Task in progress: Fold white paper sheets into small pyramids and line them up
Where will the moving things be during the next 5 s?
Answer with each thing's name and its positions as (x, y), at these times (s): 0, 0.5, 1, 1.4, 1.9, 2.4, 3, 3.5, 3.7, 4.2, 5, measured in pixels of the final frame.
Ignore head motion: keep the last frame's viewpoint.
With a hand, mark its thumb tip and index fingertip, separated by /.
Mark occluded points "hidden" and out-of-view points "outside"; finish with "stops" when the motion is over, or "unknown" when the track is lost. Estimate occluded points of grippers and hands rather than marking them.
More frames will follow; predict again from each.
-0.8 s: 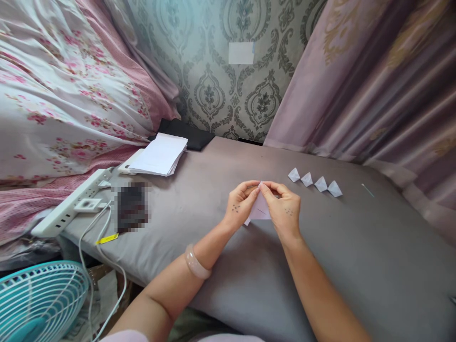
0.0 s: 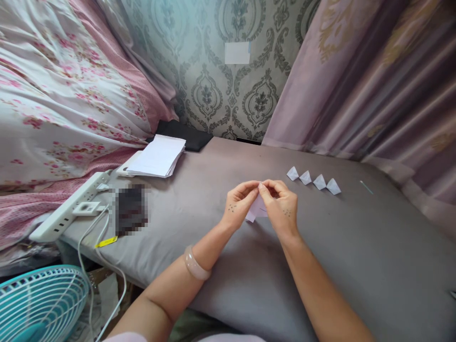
folded white paper sheet: (257, 206) (253, 206) (249, 201) (252, 206) (251, 205) (246, 209) (244, 209) (242, 209) (249, 204) (250, 205) (255, 208)
left hand: (261, 190)/(260, 185) (254, 184)/(253, 186) (249, 181)/(248, 185) (250, 180)/(254, 185) (251, 184)/(251, 184) (251, 183)/(250, 186) (249, 181)/(250, 185) (249, 181)/(249, 183) (250, 182)/(250, 183) (253, 183)/(251, 184) (258, 189)/(256, 189)
right hand: (262, 185)/(259, 187) (257, 188)/(253, 187) (252, 191)/(254, 186) (253, 186)/(252, 187) (252, 188)/(252, 181) (252, 189)/(249, 181) (253, 192)/(246, 178) (257, 198)/(246, 179) (261, 185)/(252, 181) (256, 187)/(251, 188) (259, 188)/(258, 189)

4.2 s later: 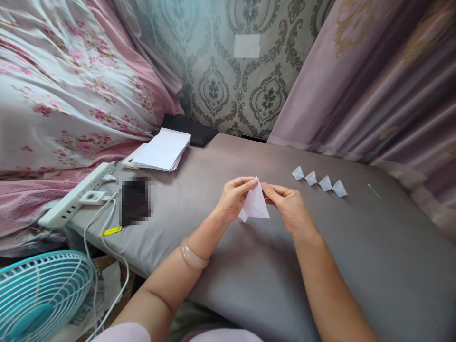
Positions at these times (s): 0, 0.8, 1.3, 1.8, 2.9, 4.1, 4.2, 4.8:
folded white paper sheet: (255, 202) (259, 206) (255, 214) (254, 214) (303, 214) (277, 219) stops
left hand: (259, 181)/(257, 182) (264, 187)/(261, 186) (260, 188)/(256, 192) (256, 195)/(252, 195) (285, 221)/(277, 222) (281, 203)/(277, 202) (279, 201)/(278, 199) (282, 207)/(282, 196)
right hand: (262, 185)/(257, 185) (265, 186)/(263, 187) (256, 191)/(258, 197) (256, 194)/(256, 197) (301, 208)/(301, 207) (289, 219)/(287, 216) (288, 219)/(283, 209) (286, 217)/(282, 199)

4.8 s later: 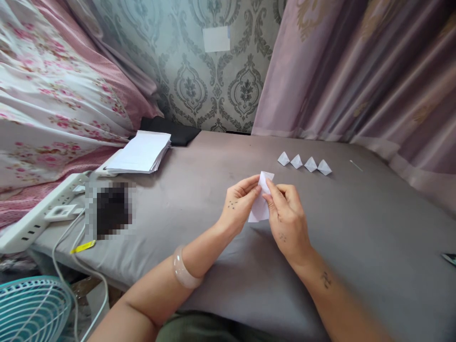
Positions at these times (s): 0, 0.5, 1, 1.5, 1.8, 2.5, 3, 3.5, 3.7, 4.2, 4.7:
folded white paper sheet: (261, 200) (259, 205) (256, 204) (258, 206) (260, 206) (256, 209) (247, 203) (257, 210) stops
left hand: (265, 186)/(265, 177) (267, 189)/(268, 180) (261, 185)/(261, 176) (263, 189)/(264, 177) (263, 188)/(265, 177) (262, 182)/(264, 182) (252, 174)/(255, 177) (259, 180)/(259, 182) (258, 180)/(258, 183) (260, 182)/(258, 184) (258, 184)/(256, 186)
right hand: (270, 197)/(264, 178) (269, 190)/(265, 182) (265, 183)/(262, 175) (268, 185)/(263, 179) (266, 183)/(263, 179) (264, 184)/(258, 184) (254, 186)/(254, 202) (252, 197)/(246, 195) (250, 199)/(247, 200) (257, 191)/(257, 187) (256, 190)/(256, 181)

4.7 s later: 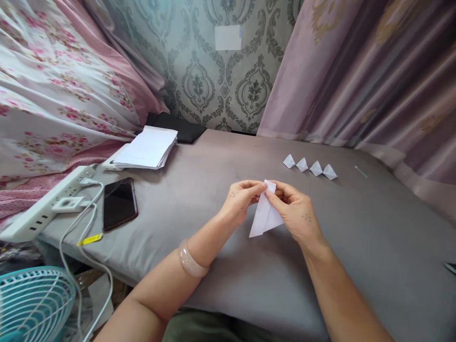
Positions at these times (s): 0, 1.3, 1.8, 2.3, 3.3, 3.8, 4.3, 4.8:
folded white paper sheet: (265, 212) (255, 210) (260, 212) (252, 206) (258, 209) (255, 209) (267, 199) (270, 200)
left hand: (269, 185)/(266, 187) (265, 182)/(265, 182) (267, 183)/(267, 183) (259, 179)/(255, 181) (259, 184)/(255, 188) (258, 184)/(254, 189) (262, 186)/(260, 187) (268, 194)/(268, 193)
right hand: (267, 192)/(266, 182) (270, 196)/(261, 177) (272, 193)/(261, 180) (253, 182)/(254, 185) (256, 190)/(257, 193) (256, 191)/(257, 193) (271, 185)/(272, 185) (274, 184)/(274, 186)

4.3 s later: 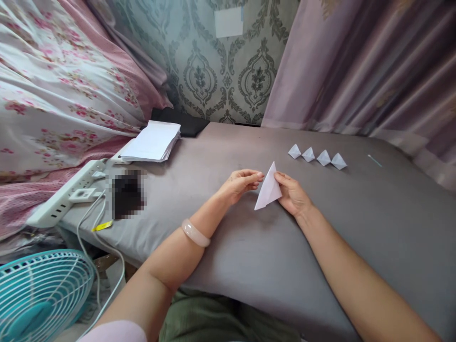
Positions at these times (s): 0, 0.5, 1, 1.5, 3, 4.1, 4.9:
folded white paper sheet: (269, 188) (272, 189) (268, 191) (256, 171) (256, 184) stops
left hand: (263, 174)/(262, 176) (270, 182)/(270, 182) (266, 190)/(268, 183) (258, 182)/(260, 180) (254, 176)/(255, 176) (248, 182)/(252, 182) (242, 183)/(250, 182)
right hand: (273, 174)/(274, 174) (276, 173)/(276, 175) (271, 175)/(273, 176) (258, 181)/(268, 165) (269, 192)/(262, 173) (269, 187)/(268, 188) (273, 198)/(253, 193)

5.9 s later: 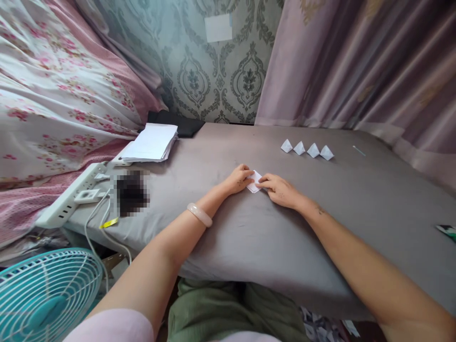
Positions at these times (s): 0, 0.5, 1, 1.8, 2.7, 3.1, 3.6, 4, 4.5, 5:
left hand: (253, 180)/(257, 176) (250, 182)/(255, 177) (250, 188)/(249, 181) (245, 178)/(245, 180) (241, 175)/(241, 178) (242, 176)/(241, 179) (242, 178)/(254, 174) (244, 178)/(256, 177) (240, 177)/(238, 178) (244, 178)/(240, 178)
right hand: (269, 188)/(253, 187) (262, 180)/(256, 177) (262, 189)/(255, 183) (265, 178)/(262, 182) (264, 176)/(267, 183) (264, 176)/(268, 183) (268, 179)/(271, 180) (259, 178)/(252, 174) (253, 180)/(250, 177) (253, 176)/(251, 174)

